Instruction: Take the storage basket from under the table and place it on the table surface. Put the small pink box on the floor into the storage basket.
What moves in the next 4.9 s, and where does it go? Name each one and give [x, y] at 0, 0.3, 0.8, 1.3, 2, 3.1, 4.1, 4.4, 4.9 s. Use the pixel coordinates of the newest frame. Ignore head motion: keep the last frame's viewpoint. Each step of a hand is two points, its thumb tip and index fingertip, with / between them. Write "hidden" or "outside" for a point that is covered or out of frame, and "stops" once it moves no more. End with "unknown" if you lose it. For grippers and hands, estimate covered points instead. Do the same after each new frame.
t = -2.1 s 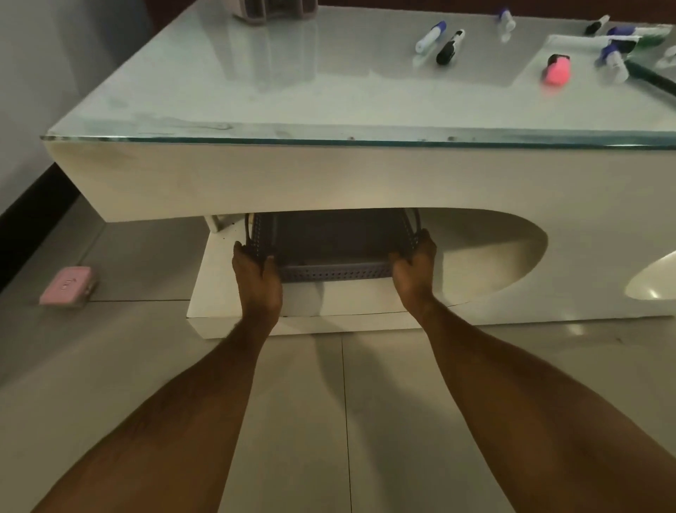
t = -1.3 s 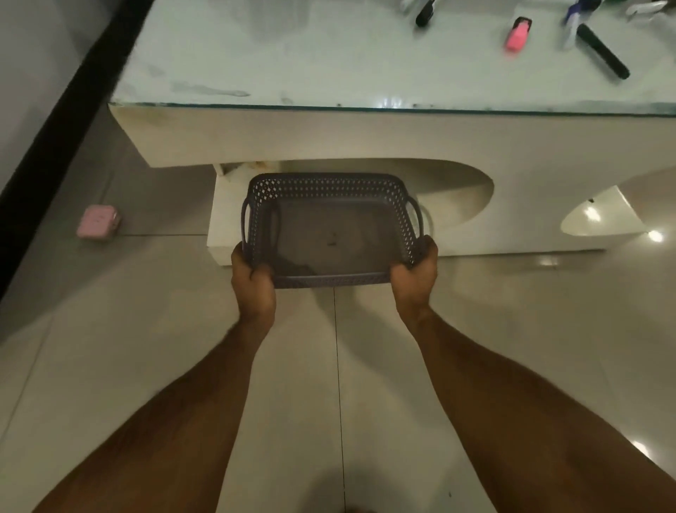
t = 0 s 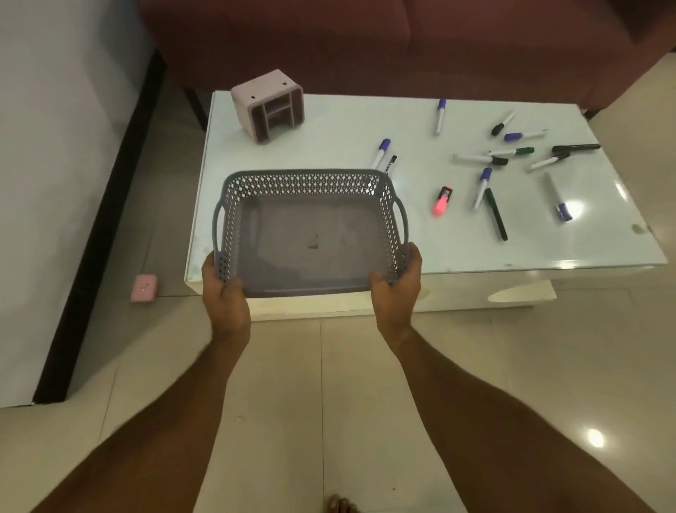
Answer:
gray perforated storage basket: [311, 233] [306, 206] [312, 201] [332, 219] stops
small pink box: [145, 288] [145, 288] [145, 288] [145, 288] [145, 288] [101, 185] [263, 160] [267, 161] [260, 159]
left hand: [240, 284]/[228, 255] [238, 258]/[229, 230] [238, 243]/[225, 213] [104, 199]/[76, 160] [107, 278]/[88, 267] [85, 186]/[89, 183] [245, 158]/[243, 138] [247, 170]/[248, 150] [250, 145]/[251, 121]
right hand: [375, 276]/[405, 247] [364, 247]/[394, 219] [362, 239]/[396, 213] [197, 194]/[225, 144] [132, 271]/[133, 246] [109, 185]/[113, 170] [266, 164]/[274, 160] [266, 165]/[271, 160] [272, 121]/[285, 114]

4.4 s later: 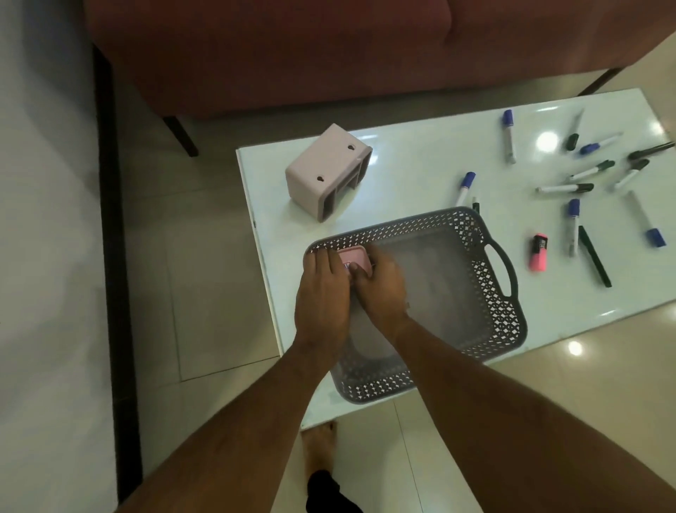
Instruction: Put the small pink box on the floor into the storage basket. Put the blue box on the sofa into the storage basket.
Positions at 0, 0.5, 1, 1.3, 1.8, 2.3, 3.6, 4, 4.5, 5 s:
small pink box: [353, 261] [337, 256] stops
blue box with pale lid: hidden hidden outside outside outside outside outside [371, 87] [422, 240] [405, 252]
left hand: [335, 280]/[329, 253] [343, 259]/[335, 225] [179, 67]/[150, 8] outside outside outside outside [333, 54]/[332, 78] [412, 221]/[393, 218] [388, 259]/[374, 231]
right hand: [353, 267]/[354, 255] [367, 226]/[377, 209] [248, 46]/[276, 12] outside outside outside outside [376, 85]/[414, 56] [452, 210]/[454, 225] [435, 249]/[438, 245]

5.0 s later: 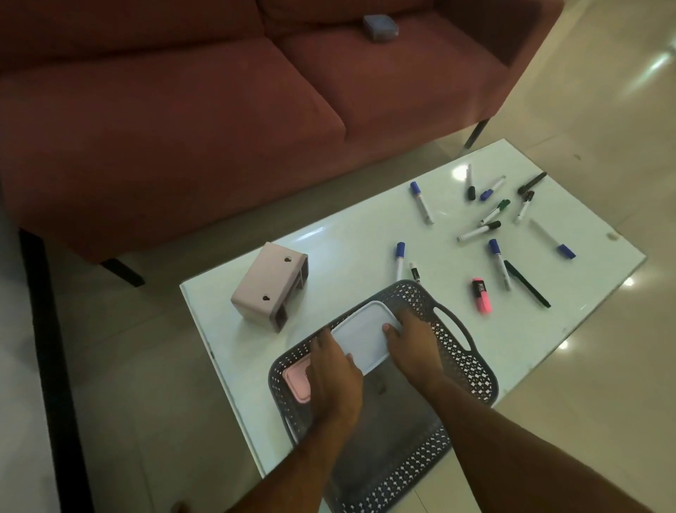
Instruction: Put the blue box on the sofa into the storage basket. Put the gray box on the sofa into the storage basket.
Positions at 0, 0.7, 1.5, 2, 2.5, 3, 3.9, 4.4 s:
left hand: [350, 352]/[330, 328] [344, 339]/[324, 326] [78, 113]/[42, 71] outside outside outside outside [375, 6]/[368, 11]
right hand: [390, 328]/[392, 322] [382, 314]/[390, 298] [171, 110]/[205, 87] outside outside outside outside/[404, 1] [386, 10]/[394, 15]

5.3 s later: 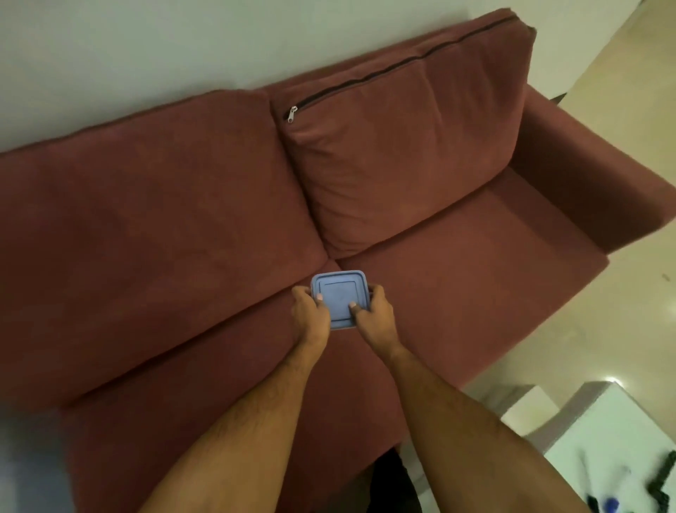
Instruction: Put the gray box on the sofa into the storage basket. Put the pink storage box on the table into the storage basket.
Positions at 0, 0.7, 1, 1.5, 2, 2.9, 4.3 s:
gray square lidded box: [340, 297] [413, 434] outside outside outside outside outside
left hand: [316, 296]/[311, 296] [396, 422]/[394, 409] [440, 505]/[438, 489] outside outside outside outside
right hand: [352, 306]/[363, 292] [426, 462]/[448, 453] outside outside outside outside outside

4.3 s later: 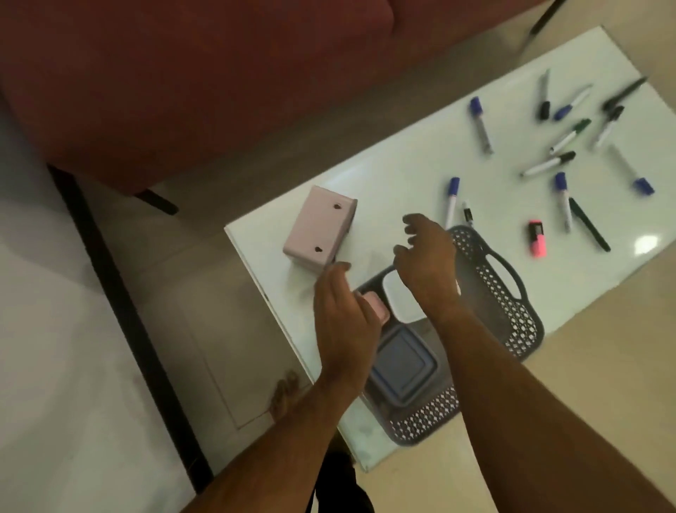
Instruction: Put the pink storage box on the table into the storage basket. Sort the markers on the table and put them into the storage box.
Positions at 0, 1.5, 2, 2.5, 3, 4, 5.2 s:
blue box with pale lid: [406, 295] [406, 295] [406, 295] [406, 295] [419, 287] stops
pink compartment storage box: [320, 228] [430, 252] [497, 338] [488, 348] stops
white marker with blue cap: [452, 201] [452, 201] [452, 201] [452, 201] [452, 201] [466, 194] [484, 125]
thin black marker with white tip: [468, 214] [468, 214] [468, 214] [468, 214] [468, 214] [489, 247] [524, 175]
left hand: [356, 293]/[348, 263] [394, 277]/[385, 271] [471, 359]/[454, 346] [462, 364]/[444, 360] [411, 308]/[389, 304] [480, 185]/[463, 177] [507, 123]/[485, 121]
right hand: [400, 252]/[403, 226] [455, 237]/[449, 218] [516, 314]/[509, 301] [504, 328]/[495, 318] [458, 283]/[446, 266] [495, 211]/[523, 216] [552, 175]/[545, 174]

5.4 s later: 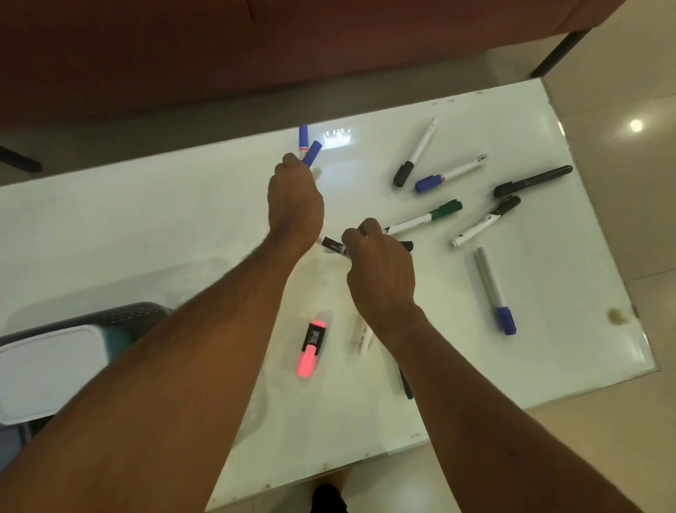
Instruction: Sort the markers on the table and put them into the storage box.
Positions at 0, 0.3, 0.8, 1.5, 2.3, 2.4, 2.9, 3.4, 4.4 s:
white marker with blue cap: [307, 162] [261, 173] [94, 298] outside outside outside outside outside hidden
white marker with blue cap: [303, 151] [269, 168] [95, 294] outside outside outside outside outside hidden
thin black marker with white tip: [338, 248] [321, 250] [236, 276] [98, 474] [136, 439] [134, 439] [124, 442] [130, 463] [130, 463]
white marker with black cap: [380, 246] [335, 234] [218, 302] [110, 444] [136, 420] [133, 421] [119, 427] [120, 442] [120, 442]
white marker with blue cap: [365, 337] [365, 337] [365, 337] [365, 337] [365, 337] [365, 337] [365, 337] [365, 337] [381, 298]
dark green pen: [407, 385] [407, 385] [407, 385] [407, 385] [407, 385] [407, 385] [407, 385] [407, 385] [402, 342]
left hand: [311, 173]/[292, 162] [263, 173]/[259, 185] [95, 302]/[119, 317] outside [3, 489]/outside [7, 484]/outside [21, 477]/outside outside [392, 297]/[371, 280]
right hand: [367, 265]/[355, 255] [354, 251]/[338, 235] [193, 284]/[186, 292] [31, 482]/[61, 472] [100, 437]/[98, 425] [100, 437]/[96, 428] [83, 443]/[84, 424] [159, 441]/[161, 412] [391, 344]/[402, 326]

